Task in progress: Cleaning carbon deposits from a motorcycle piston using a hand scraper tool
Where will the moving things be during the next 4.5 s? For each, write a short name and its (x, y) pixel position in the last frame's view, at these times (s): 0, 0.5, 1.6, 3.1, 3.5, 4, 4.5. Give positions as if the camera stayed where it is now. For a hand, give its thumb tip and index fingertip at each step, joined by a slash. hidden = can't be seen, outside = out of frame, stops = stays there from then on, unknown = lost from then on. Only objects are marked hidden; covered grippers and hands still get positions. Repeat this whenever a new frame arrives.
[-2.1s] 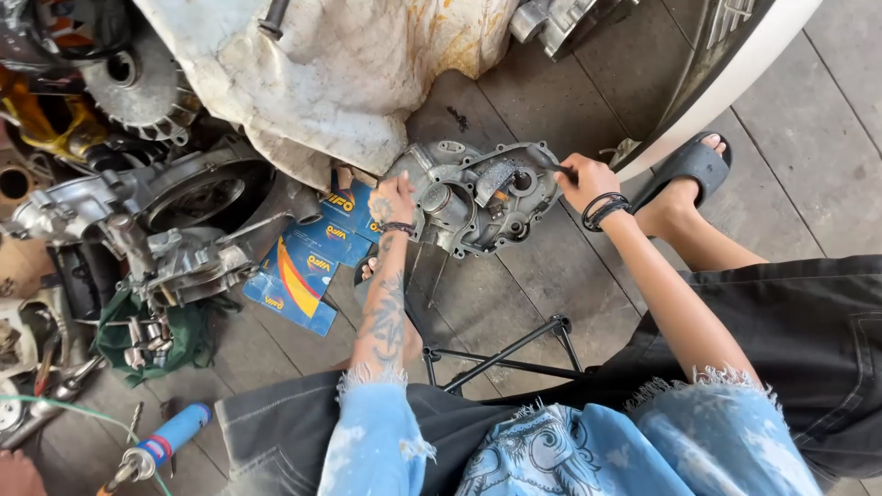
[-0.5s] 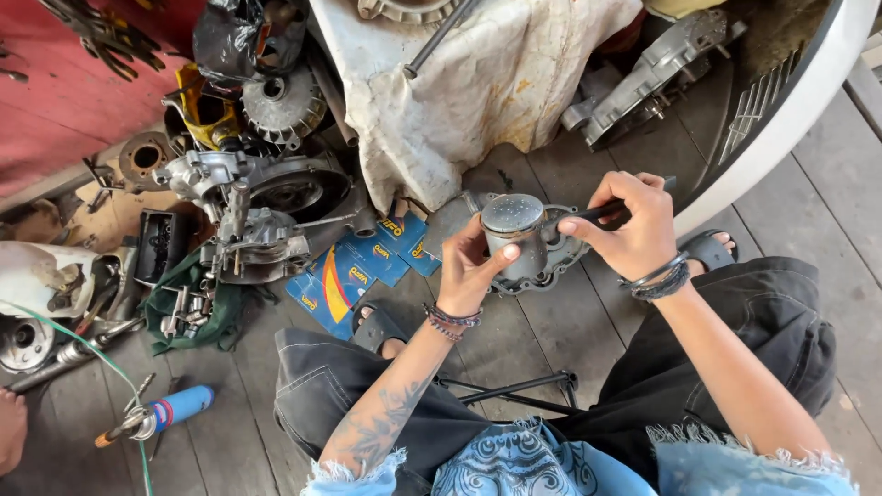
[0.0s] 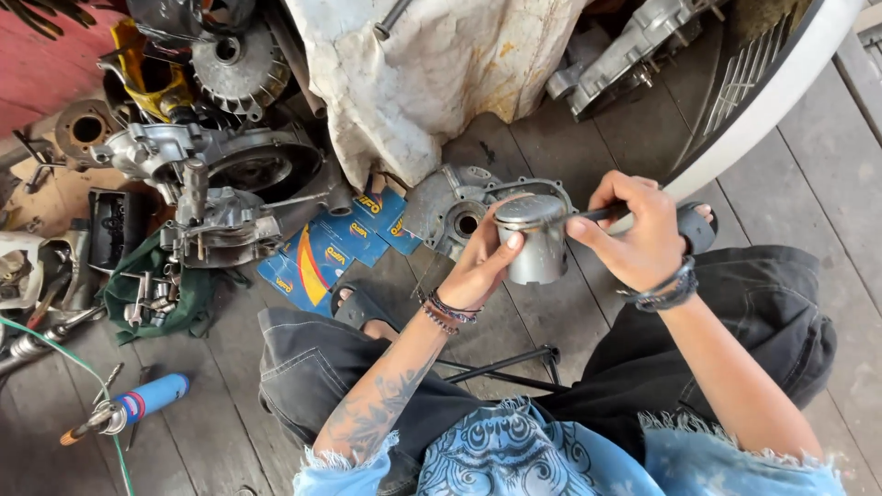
silver metal piston: (533, 234) (508, 235) (508, 236) (525, 243) (519, 256) stops
black-handled scraper brush: (611, 212) (618, 199) (584, 232) (633, 211) (631, 212) (626, 219) (593, 246)
left hand: (520, 228)/(532, 192) (484, 227)/(498, 193) (499, 244)/(492, 201) (506, 243)/(508, 200) (485, 251)/(531, 203) (494, 257)/(527, 207) (510, 264)/(535, 213)
right hand: (560, 223)/(593, 221) (558, 214)/(607, 205) (532, 278)/(572, 244) (570, 236)/(618, 221) (591, 232)/(617, 222) (572, 251)/(611, 231) (554, 297)/(582, 258)

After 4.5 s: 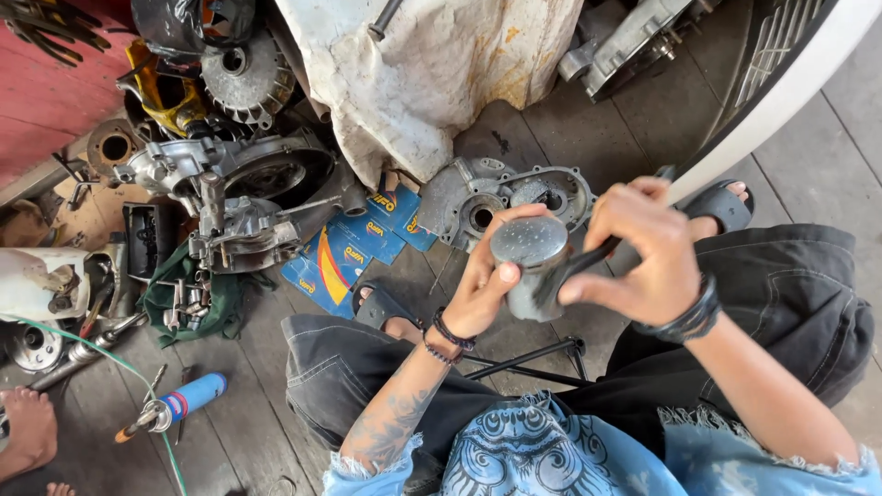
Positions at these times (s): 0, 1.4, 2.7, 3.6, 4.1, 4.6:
silver metal piston: (531, 259) (528, 259) (526, 246) (540, 247) (546, 252) (550, 247)
black-handled scraper brush: (604, 245) (645, 209) (621, 226) (633, 240) (659, 226) (619, 259)
left hand: (514, 270)/(541, 212) (502, 263)/(536, 205) (486, 243)/(532, 188) (521, 262)/(551, 198) (524, 263)/(554, 202) (538, 274)/(559, 202)
right hand: (563, 300)/(593, 256) (587, 249)/(630, 219) (561, 269)/(609, 239) (568, 302)/(611, 252) (593, 281)/(641, 235) (564, 315)/(619, 266)

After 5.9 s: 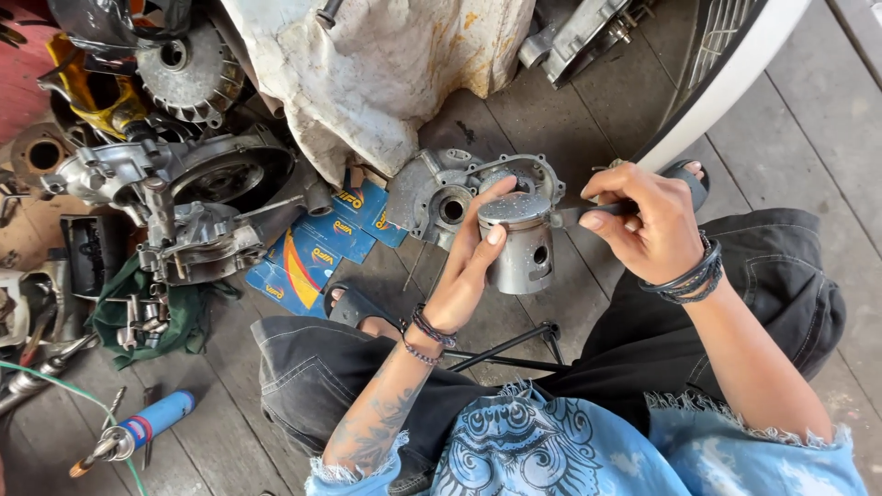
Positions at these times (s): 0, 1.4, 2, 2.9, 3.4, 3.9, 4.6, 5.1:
silver metal piston: (518, 242) (521, 235) (514, 238) (508, 241) (477, 231) (482, 242) (480, 234) (474, 227)
black-handled scraper brush: (615, 209) (629, 238) (625, 228) (587, 253) (612, 220) (570, 246) (555, 243) (569, 225)
left hand: (493, 224)/(507, 176) (529, 274)/(515, 181) (517, 267)/(506, 181) (510, 271)/(507, 187) (428, 222)/(473, 167) (452, 224)/(473, 179) (456, 222)/(464, 179) (460, 234)/(461, 180)
right hand: (585, 208)/(587, 193) (586, 267)/(598, 243) (600, 259)/(614, 231) (549, 286)/(565, 259) (585, 218)/(592, 198) (543, 247)/(543, 247) (532, 244)/(529, 242) (519, 266)/(522, 252)

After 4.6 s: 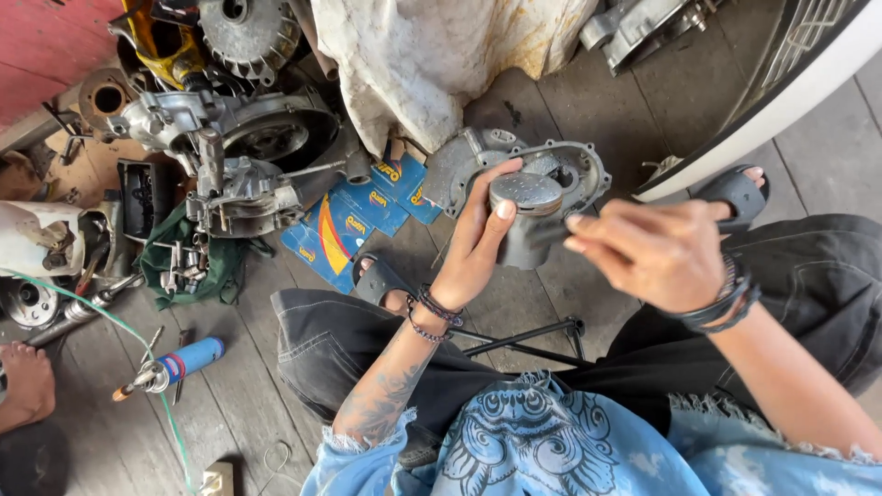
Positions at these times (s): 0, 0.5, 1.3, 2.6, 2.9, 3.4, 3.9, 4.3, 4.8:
silver metal piston: (528, 216) (525, 208) (520, 207) (541, 256) (543, 260) (546, 216) (561, 221) (553, 221) (520, 228)
black-handled scraper brush: (606, 234) (625, 216) (615, 215) (640, 214) (644, 193) (661, 157) (680, 180) (685, 153) (629, 186)
left hand: (506, 201)/(519, 159) (511, 213)/(516, 159) (521, 220)/(508, 160) (513, 251)/(523, 185) (536, 262)/(518, 187) (530, 215)/(527, 159) (547, 228)/(535, 166) (544, 232)/(525, 169) (514, 243)/(491, 171)
right hand: (581, 233)/(578, 231) (566, 253)/(570, 240) (551, 255)/(555, 244) (608, 233)/(609, 212) (622, 219)/(618, 194) (600, 201)/(628, 173) (613, 231)/(645, 193) (621, 198)/(652, 163) (578, 245)/(603, 203)

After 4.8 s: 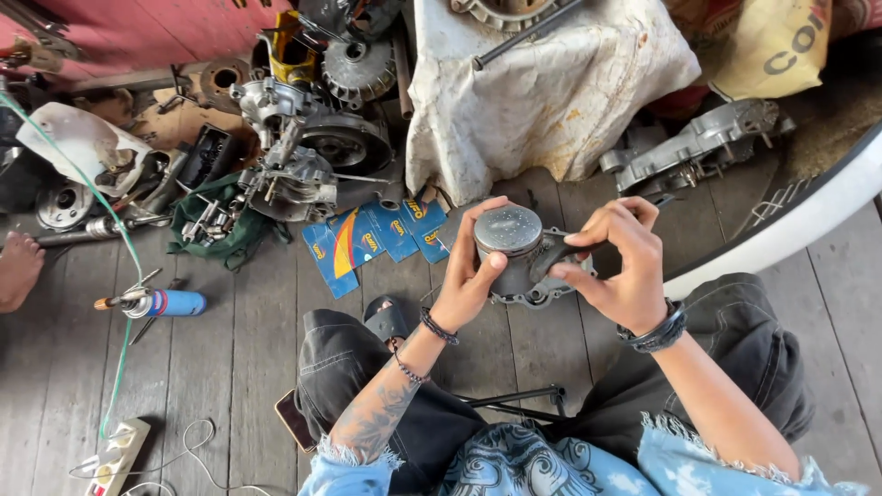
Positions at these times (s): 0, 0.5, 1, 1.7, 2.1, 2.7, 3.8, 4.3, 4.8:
silver metal piston: (509, 245) (501, 253) (504, 253) (523, 246) (529, 255) (533, 255) (536, 305) (534, 292) (531, 275)
black-handled scraper brush: (595, 238) (590, 242) (593, 229) (620, 247) (622, 263) (660, 234) (583, 287) (617, 268) (612, 254)
left hand: (501, 252)/(501, 200) (509, 267)/(511, 207) (495, 255)/(510, 207) (527, 258)/(514, 207) (531, 277)/(522, 211) (537, 280)/(529, 216) (547, 331)/(526, 277) (531, 323)/(530, 275) (521, 241)/(547, 231)
right hand: (548, 270)/(575, 248) (559, 267)/(576, 242) (558, 253)/(579, 229) (559, 275)/(589, 254) (554, 300)/(583, 274) (593, 253)/(620, 234) (558, 255)/(551, 260) (611, 236)/(594, 216) (588, 250)/(588, 249)

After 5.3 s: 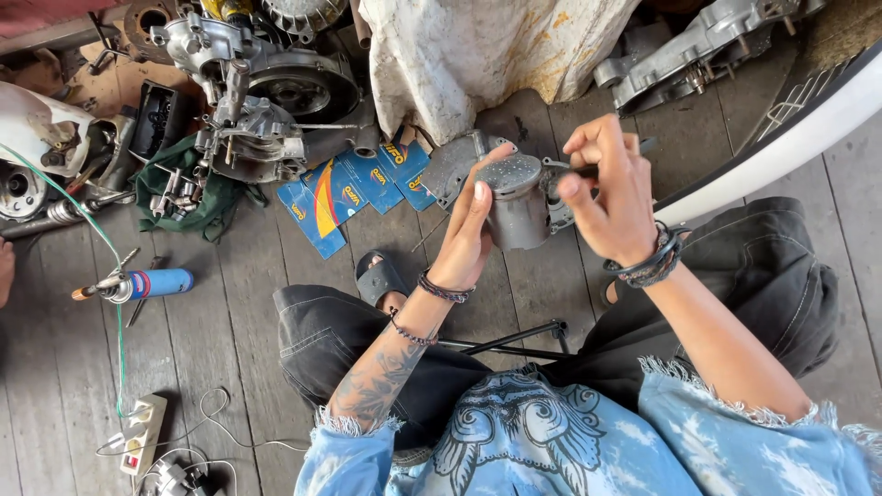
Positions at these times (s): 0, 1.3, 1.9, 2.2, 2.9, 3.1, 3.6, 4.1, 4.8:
silver metal piston: (514, 200) (519, 207) (528, 219) (524, 212) (523, 211) (518, 209) (510, 206) (515, 211) (500, 226)
black-handled scraper brush: (595, 167) (628, 183) (610, 196) (620, 181) (607, 193) (625, 174) (627, 174) (628, 180) (632, 188)
left hand: (479, 182)/(506, 145) (519, 216)/(511, 153) (521, 212)/(530, 168) (513, 203)/(538, 159) (500, 203)/(526, 161) (490, 200)/(527, 164) (480, 202)/(515, 160) (482, 201)/(527, 166) (474, 228)/(525, 185)
right hand: (563, 186)/(568, 154) (558, 221)/(606, 168) (582, 211)/(585, 191) (575, 214)/(600, 179) (555, 245)/(586, 199) (584, 205)/(609, 165) (574, 212)/(603, 166) (578, 223)/(612, 170) (620, 188)/(626, 173)

